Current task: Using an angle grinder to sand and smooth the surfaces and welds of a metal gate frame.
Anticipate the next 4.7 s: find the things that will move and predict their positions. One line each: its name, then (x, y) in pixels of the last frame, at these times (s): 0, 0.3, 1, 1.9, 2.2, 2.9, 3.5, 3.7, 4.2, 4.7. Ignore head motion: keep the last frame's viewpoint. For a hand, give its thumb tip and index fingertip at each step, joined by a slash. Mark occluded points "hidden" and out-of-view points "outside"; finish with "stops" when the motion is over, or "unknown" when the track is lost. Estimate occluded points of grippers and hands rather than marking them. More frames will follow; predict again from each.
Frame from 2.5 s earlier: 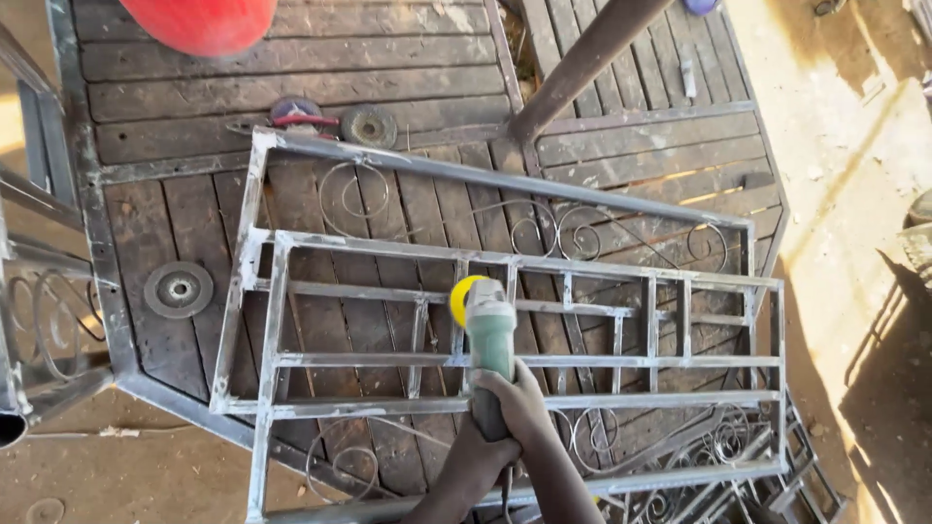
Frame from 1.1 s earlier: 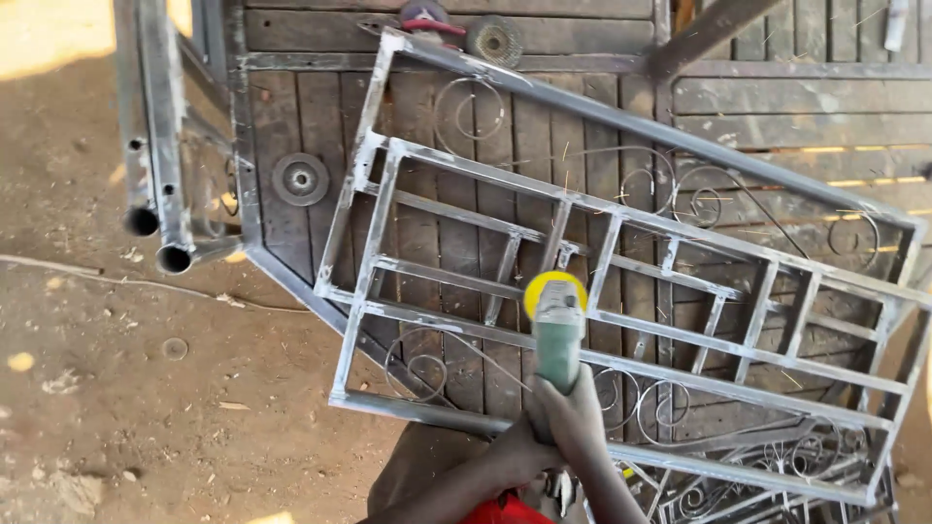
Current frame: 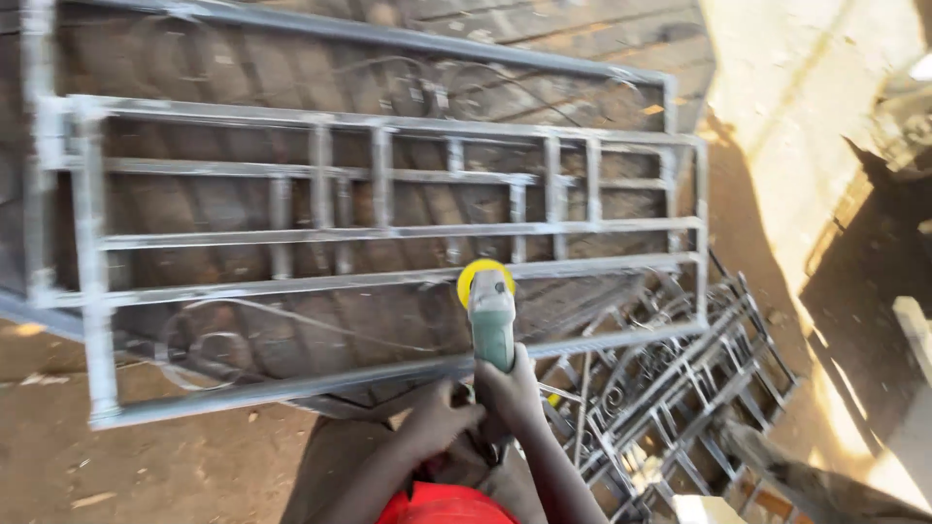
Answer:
green angle grinder with yellow disc: (492, 332) (655, 307) (761, 396) (707, 431) (698, 383) (719, 319) (710, 327) stops
metal gate frame with scrollwork: (437, 255) (437, 255) (427, 235) (339, 181) (351, 194) (377, 208) (388, 205) (400, 204) stops
left hand: (481, 408)/(476, 377) (522, 388)/(512, 386) (535, 363)/(524, 381) (399, 321)/(395, 323) (417, 348)/(411, 346) (551, 342)/(528, 337) (580, 345)/(551, 341) (582, 347)/(554, 342) (579, 356)/(564, 343) (572, 359)/(550, 348)
right hand: (478, 365)/(494, 358) (641, 324)/(646, 320) (746, 399)/(736, 403) (695, 441)/(687, 444) (683, 418)/(690, 399) (736, 357)/(731, 329) (729, 362)/(726, 333) (728, 359)/(724, 330) (733, 356)/(734, 331) (732, 356)/(734, 331)

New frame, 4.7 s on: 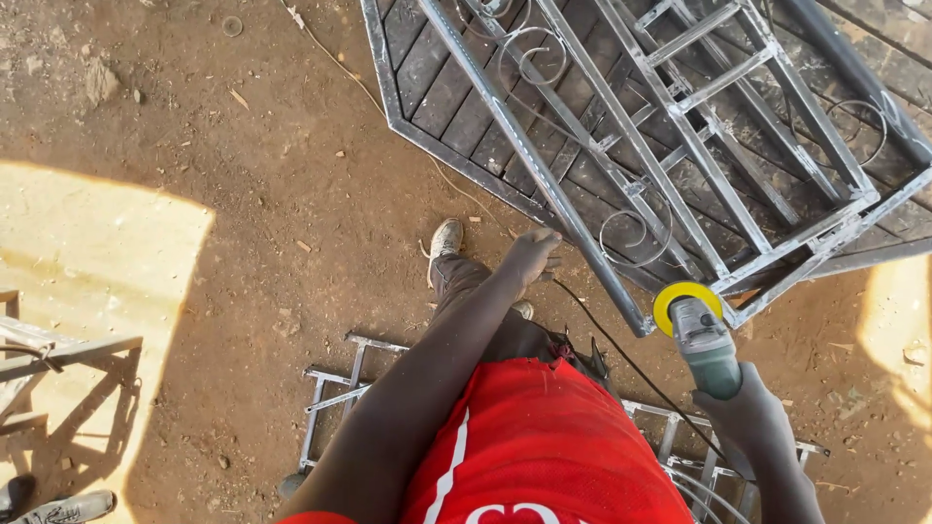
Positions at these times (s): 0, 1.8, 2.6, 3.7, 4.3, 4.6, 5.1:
green angle grinder with yellow disc: (708, 352) hidden (692, 360) (689, 360) (694, 353) stops
left hand: (559, 237)/(553, 231) (480, 229)/(482, 234) (574, 225)/(555, 190) (569, 226)/(547, 206) unknown

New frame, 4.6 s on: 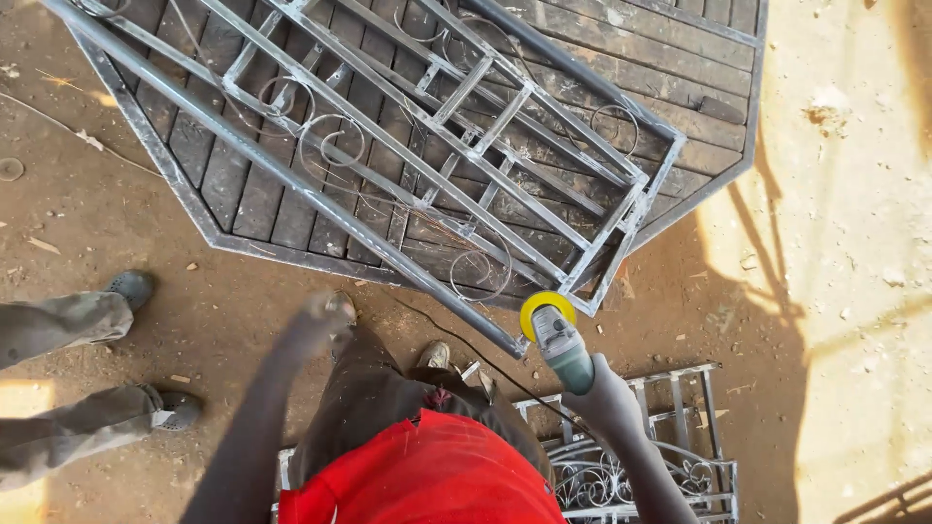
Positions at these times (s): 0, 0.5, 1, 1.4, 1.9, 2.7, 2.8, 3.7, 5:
green angle grinder with yellow disc: (565, 354) (568, 354) (565, 355) (566, 349) (572, 319) (325, 122) (321, 114) (359, 151) (465, 218)
left hand: (340, 302)/(331, 294) (87, 428)/(94, 407) (109, 363)/(110, 380) (336, 357)/(340, 372) (450, 335)/(445, 339) (311, 167)/(334, 205) (310, 160)/(322, 200) (340, 223)/(344, 221) (448, 281)/(439, 277)
right hand: (568, 400)/(582, 378) (568, 400)/(590, 382) (564, 397)/(588, 379) (560, 389)/(579, 381) (550, 341)/(556, 340) (296, 129)/(327, 146) (292, 127)/(319, 142) (327, 168)/(340, 169) (439, 233)/(440, 239)

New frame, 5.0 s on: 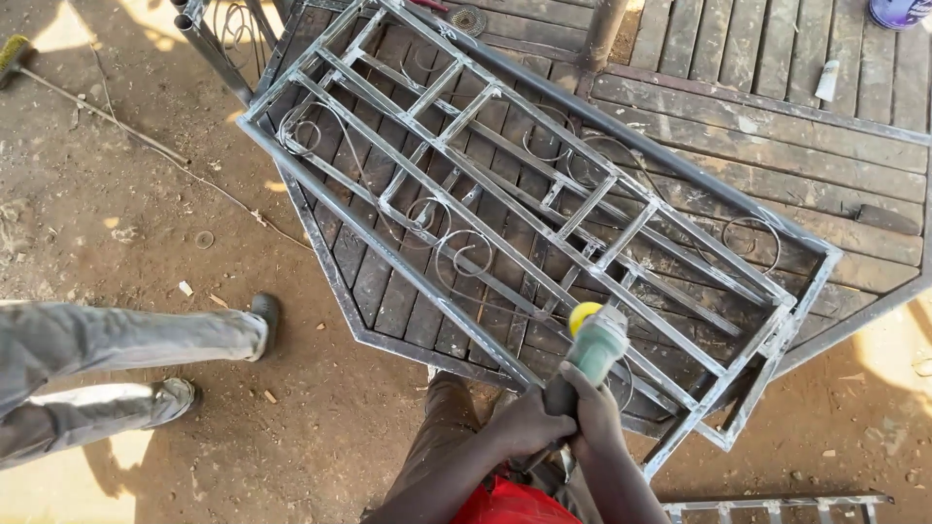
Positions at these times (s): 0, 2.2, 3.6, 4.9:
green angle grinder with yellow disc: (590, 357) (465, 327) (406, 220) (504, 345)
metal gate frame with scrollwork: (495, 226) (495, 226) (495, 226) (450, 229)
left hand: (575, 428)/(562, 414) (447, 393)/(451, 371) (319, 225)/(329, 237) (353, 294)/(360, 283)
right hand: (563, 370)/(562, 370) (477, 337)/(470, 347) (380, 231)/(402, 242) (497, 345)/(486, 345)

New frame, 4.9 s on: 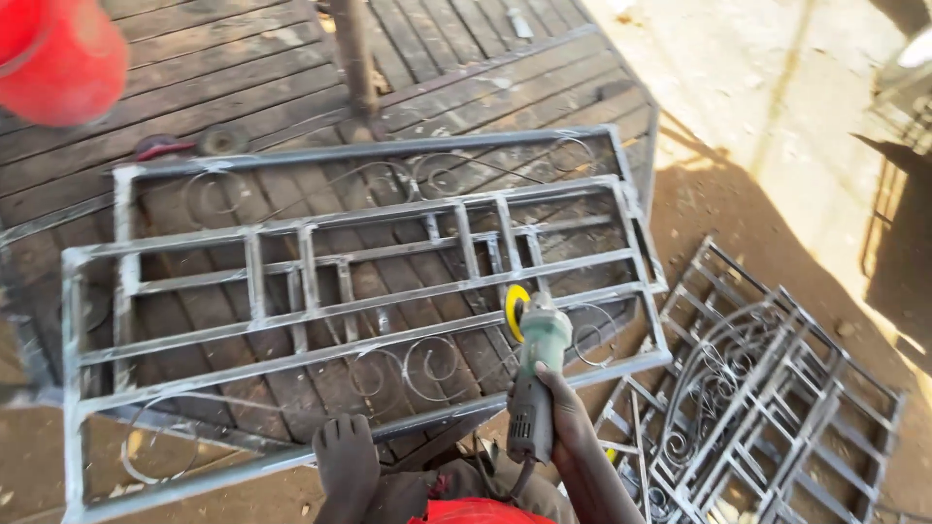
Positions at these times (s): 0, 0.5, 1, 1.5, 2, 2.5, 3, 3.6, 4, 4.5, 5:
green angle grinder with yellow disc: (539, 361) (637, 395) (644, 427) (545, 350) (537, 265) (541, 264) (540, 261) (619, 244) (657, 238) (656, 247) (669, 250)
metal gate frame with scrollwork: (386, 317) (388, 320) (401, 341) (385, 354) stops
left hand: (365, 442)/(362, 429) (436, 441)/(438, 411) (438, 475)/(420, 447) (528, 401)/(539, 412) (550, 302)/(541, 315) (553, 303)/(544, 323) (555, 298)/(562, 316) (615, 277)/(611, 303) (666, 268)/(645, 288) (648, 274)/(638, 299) (664, 283)/(651, 308)
right hand: (539, 366)/(524, 373) (627, 408)/(616, 397) (640, 436)/(609, 433) (536, 378)/(534, 370) (535, 288)/(541, 282) (545, 283)/(548, 279) (543, 282)/(544, 280) (607, 251)/(612, 263) (643, 240)/(641, 257) (646, 245)/(646, 262) (658, 250)/(658, 267)

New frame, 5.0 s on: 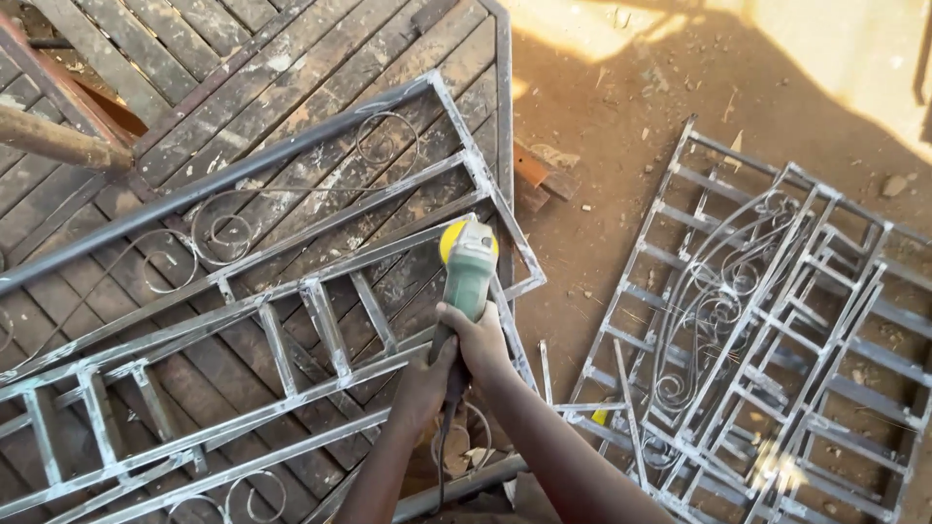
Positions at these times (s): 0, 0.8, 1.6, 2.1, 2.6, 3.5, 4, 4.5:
green angle grinder with yellow disc: (466, 284) (417, 302) (152, 410) outside outside outside outside outside
left hand: (457, 339)/(462, 365) (430, 347)/(451, 371) (191, 441)/(240, 441) (13, 487)/(57, 491) outside outside outside outside
right hand: (431, 302)/(459, 309) (384, 330)/(405, 333) (127, 461)/(181, 423) outside/(11, 464) outside outside outside outside

